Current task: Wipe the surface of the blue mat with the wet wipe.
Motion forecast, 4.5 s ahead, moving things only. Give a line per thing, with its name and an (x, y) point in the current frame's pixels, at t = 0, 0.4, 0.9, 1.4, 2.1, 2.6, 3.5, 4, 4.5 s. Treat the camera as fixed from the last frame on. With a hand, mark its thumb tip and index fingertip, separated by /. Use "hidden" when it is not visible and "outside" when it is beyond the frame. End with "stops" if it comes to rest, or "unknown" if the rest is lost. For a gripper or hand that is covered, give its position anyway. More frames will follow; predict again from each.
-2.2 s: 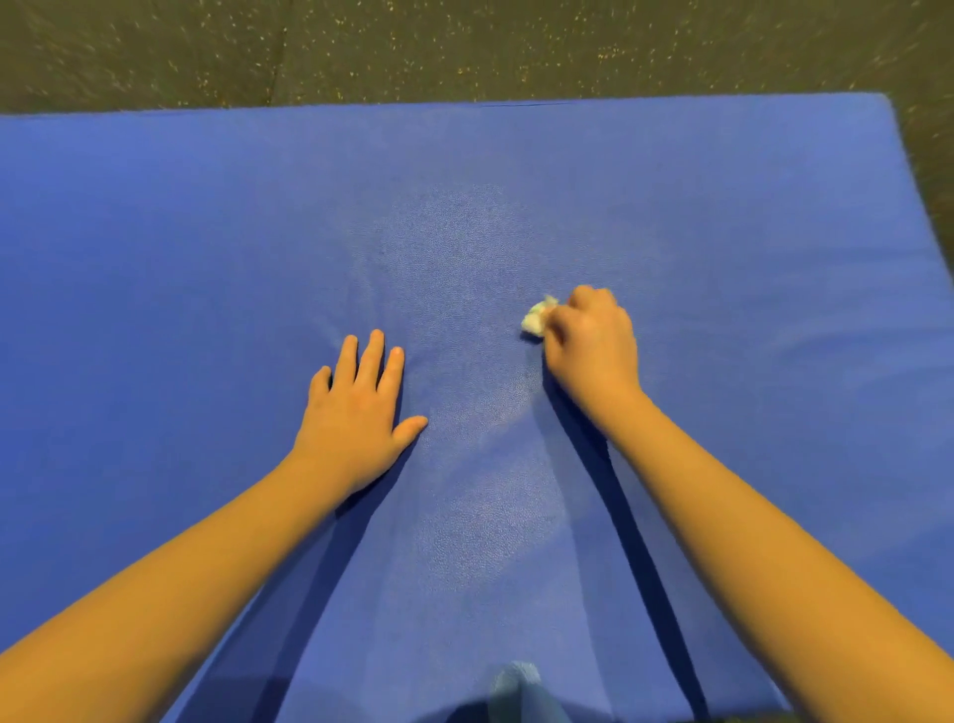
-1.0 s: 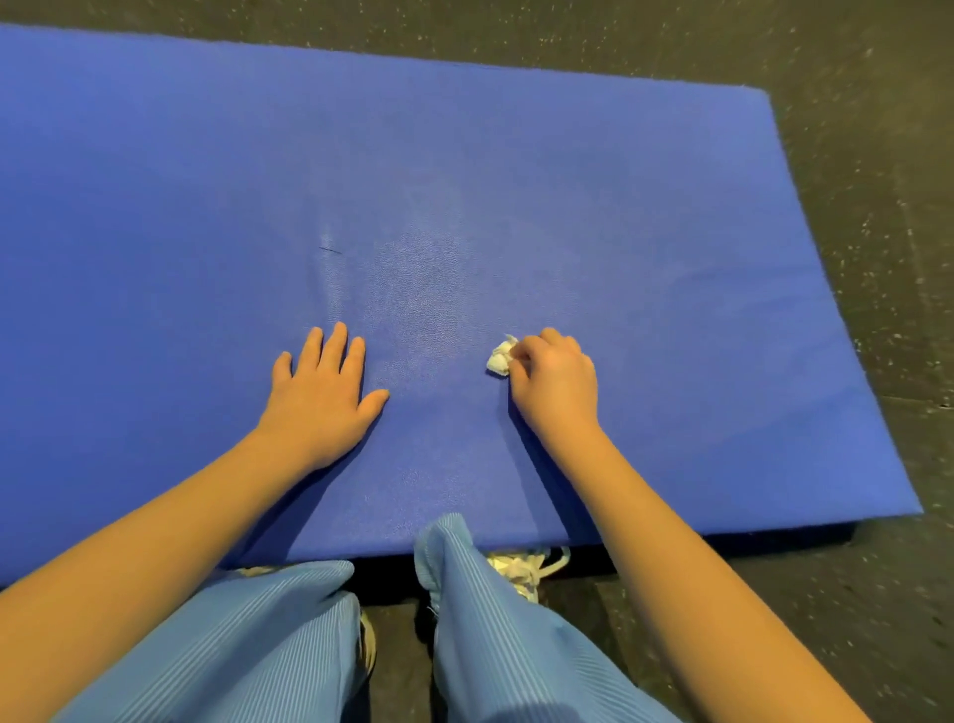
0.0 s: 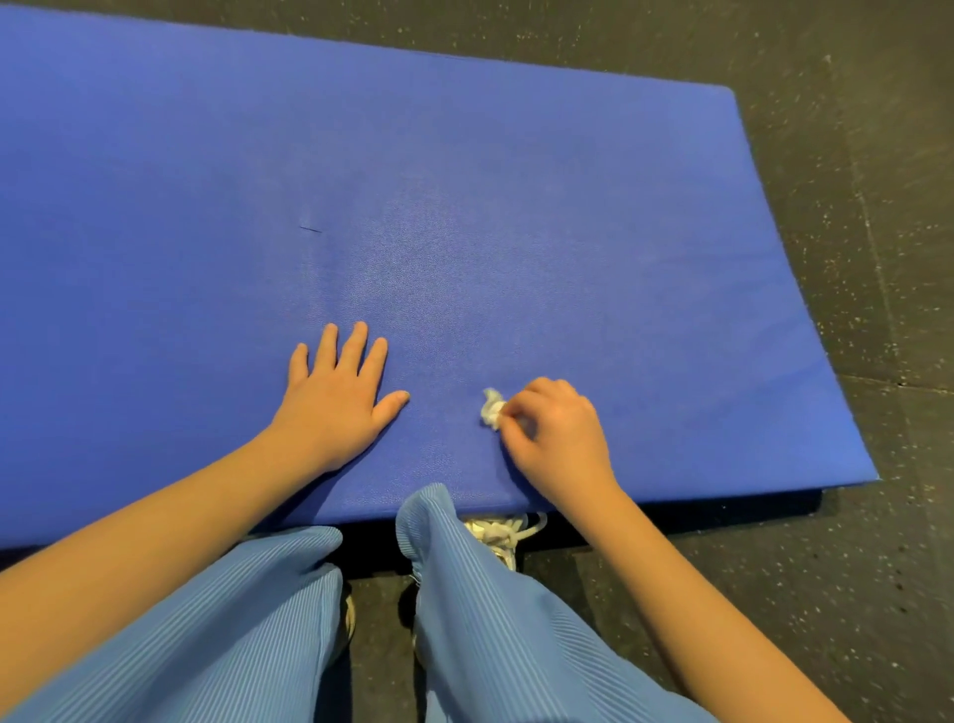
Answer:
crumpled white wet wipe: (493, 408) (531, 414) (525, 428) (512, 376) (506, 296) (499, 262) (530, 173) (514, 115) (489, 76)
left hand: (401, 389)/(379, 332) (400, 387)/(378, 333) (398, 388)/(376, 334) (404, 387)/(376, 334) (402, 355)/(367, 350) (403, 335)/(379, 316) (399, 259)/(387, 198) (390, 264)/(370, 231) (384, 290)/(377, 217)
right hand: (507, 420)/(510, 427) (539, 427)/(541, 436) (536, 446)/(538, 459) (524, 382)/(523, 388) (514, 318)/(520, 328) (496, 269)/(511, 266) (536, 164)/(547, 179) (517, 127)/(515, 130) (470, 111)/(487, 83)

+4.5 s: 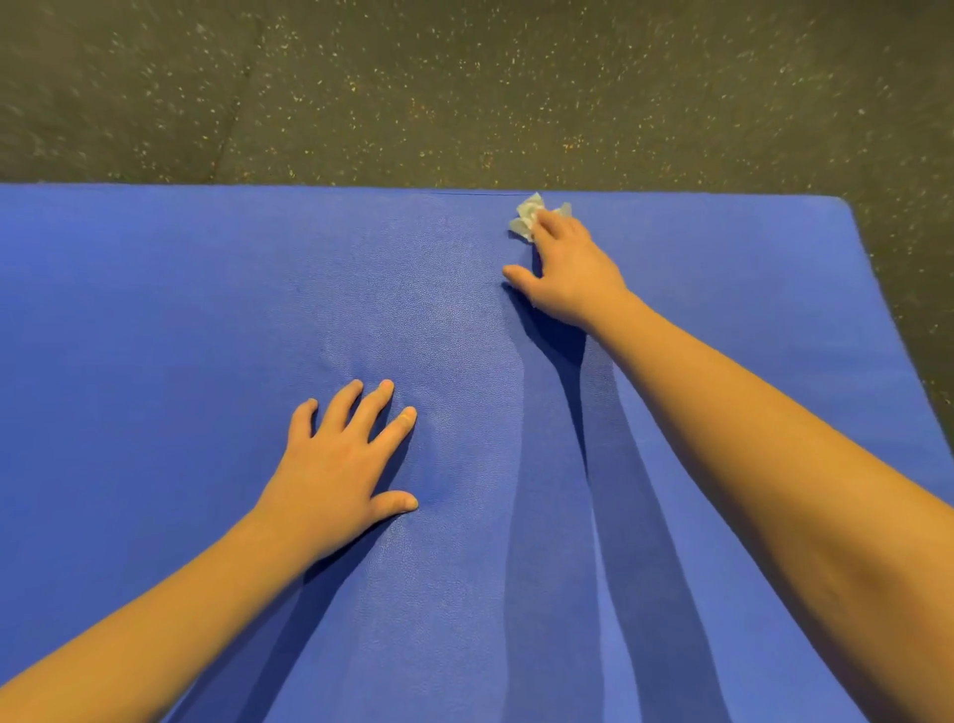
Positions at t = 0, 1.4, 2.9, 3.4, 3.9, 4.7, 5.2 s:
crumpled white wet wipe: (534, 218) (641, 538) outside outside outside outside outside
blue padded gym mat: (402, 477) (402, 477) (402, 477) (350, 466) (219, 460) (206, 487) (234, 492)
left hand: (406, 514)/(396, 415) (454, 610)/(454, 518) outside outside outside outside outside
right hand: (511, 264)/(530, 221) (639, 595)/(634, 548) outside outside outside outside outside

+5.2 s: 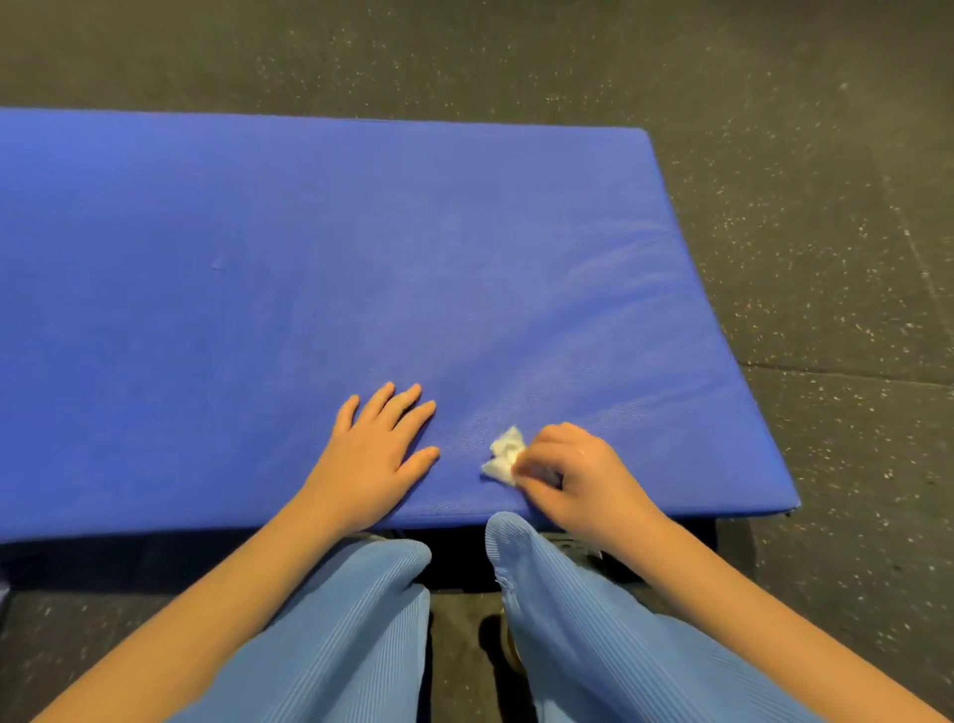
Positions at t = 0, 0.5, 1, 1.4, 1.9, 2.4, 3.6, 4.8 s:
crumpled white wet wipe: (505, 455) (551, 443) (554, 369) (560, 341) (531, 343) (537, 326) (538, 240) (556, 131)
left hand: (434, 448)/(434, 398) (438, 450)/(439, 410) (430, 455)/(425, 430) (457, 415)/(454, 372) (459, 420)/(447, 394) (450, 379)/(429, 382) (480, 266)/(471, 251) (497, 196)/(488, 183)
right hand: (522, 480)/(520, 485) (563, 448)/(584, 461) (566, 370)/(574, 384) (563, 342)/(576, 359) (530, 355)/(546, 364) (544, 345)/(548, 337) (551, 256)/(552, 252) (571, 129)/(571, 135)

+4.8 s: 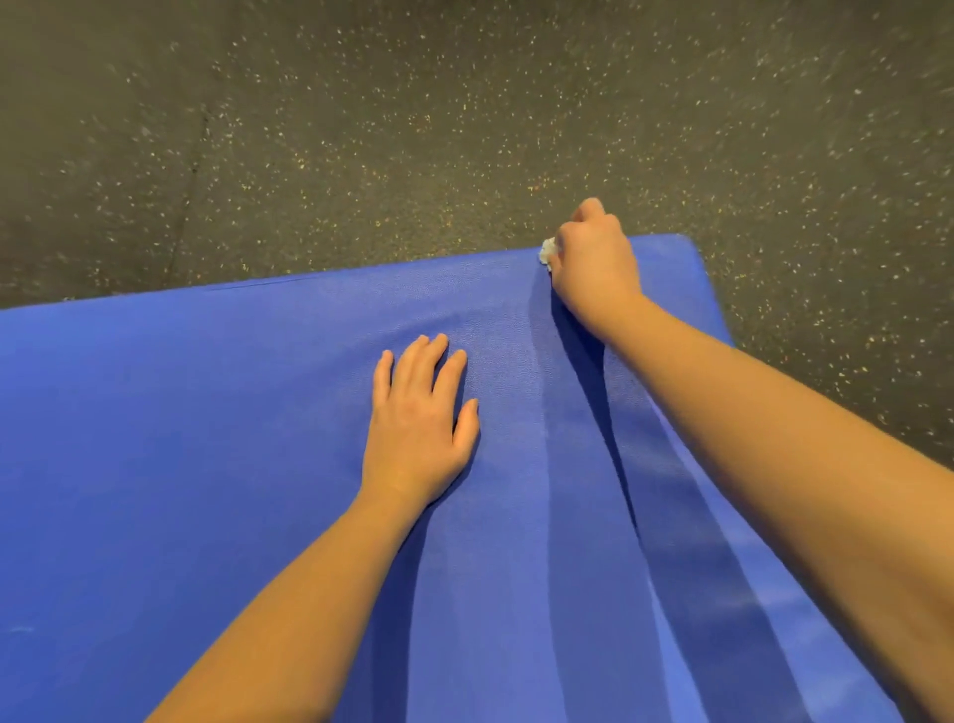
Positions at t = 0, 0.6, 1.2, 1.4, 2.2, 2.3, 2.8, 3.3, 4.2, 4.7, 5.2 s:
crumpled white wet wipe: (549, 252) (618, 251) (623, 304) (608, 293) (651, 354) (702, 342) (583, 401) (726, 380) (635, 471) (758, 467) (647, 569)
left hand: (466, 399)/(451, 362) (518, 384)/(464, 358) (515, 382)/(466, 348) (515, 382)/(466, 347) (515, 381)/(465, 348) (515, 381)/(465, 348) (511, 379)/(465, 350) (540, 428)/(495, 381) (549, 485)/(512, 430) (551, 485)/(514, 430) (545, 611)/(519, 545)
right hand: (572, 251)/(572, 255) (632, 251)/(640, 262) (632, 311)/(635, 308) (608, 303)/(603, 307) (657, 361)/(664, 373) (705, 346)/(710, 359) (585, 407)/(583, 399) (728, 387)/(737, 395) (645, 485)/(650, 492) (771, 489)/(777, 494) (656, 580)/(642, 572)

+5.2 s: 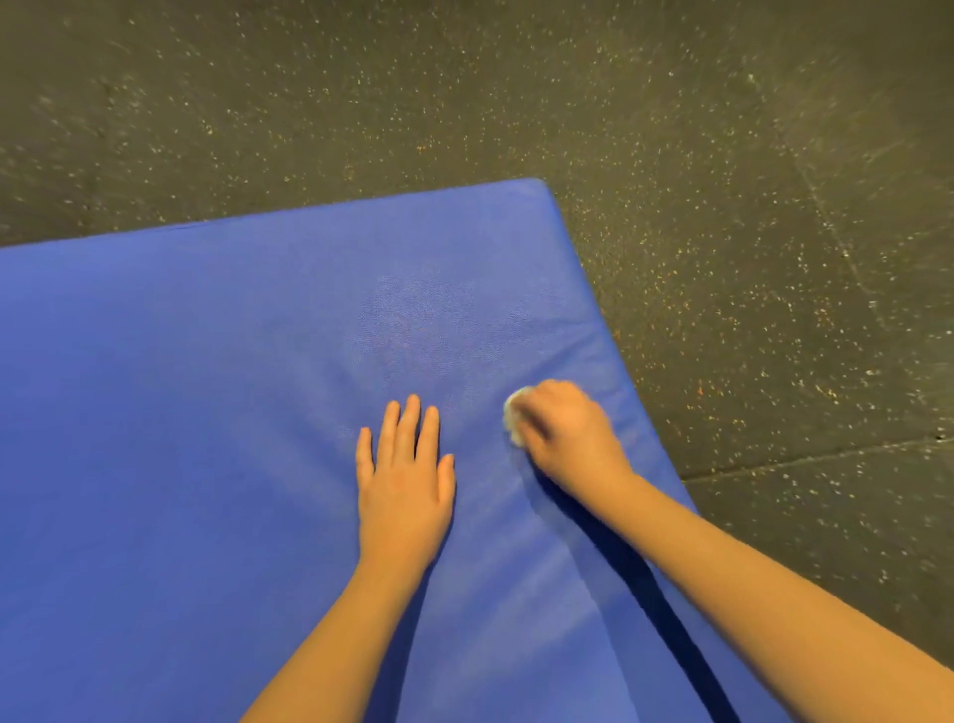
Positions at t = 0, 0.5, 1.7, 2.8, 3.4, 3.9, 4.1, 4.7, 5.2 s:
crumpled white wet wipe: (516, 414) (559, 472) (703, 636) (586, 692) outside outside (479, 702) (739, 659) outside
blue padded gym mat: (246, 462) (246, 462) (246, 462) (246, 462) (246, 462) (142, 489) (145, 477) (282, 487) (320, 506)
left hand: (442, 456)/(424, 421) (453, 517)/(432, 478) (483, 550)/(448, 496) (489, 669)/(465, 559) outside outside outside outside outside/(493, 709)
right hand: (521, 419)/(513, 419) (571, 488)/(581, 494) (712, 654)/(721, 660) (589, 706)/(581, 687) outside outside outside outside/(743, 691) outside

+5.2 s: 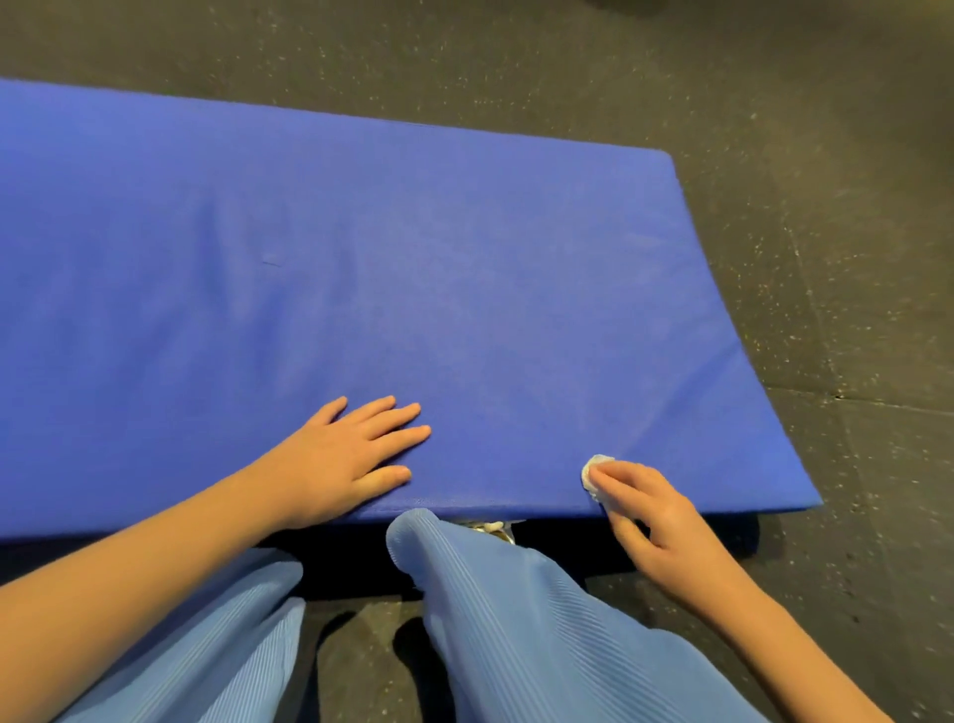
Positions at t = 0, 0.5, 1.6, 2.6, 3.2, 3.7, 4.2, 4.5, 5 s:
crumpled white wet wipe: (596, 476) (586, 423) (508, 367) (532, 297) (492, 287) (537, 225) (529, 196) (529, 177) (499, 146)
left hand: (401, 474)/(434, 418) (399, 469)/(432, 417) (412, 422)/(419, 397) (381, 373)/(370, 368) (379, 307)/(369, 268) (369, 317)/(357, 295) (361, 283)/(352, 251) (361, 287)/(348, 256) (361, 285)/(352, 249)
right hand: (606, 512)/(591, 493) (586, 429)/(589, 437) (508, 375)/(518, 379) (530, 297)/(534, 307) (497, 295)/(507, 299) (544, 228)/(545, 232) (539, 195)/(535, 204) (538, 175)/(539, 184) (506, 147)/(509, 155)

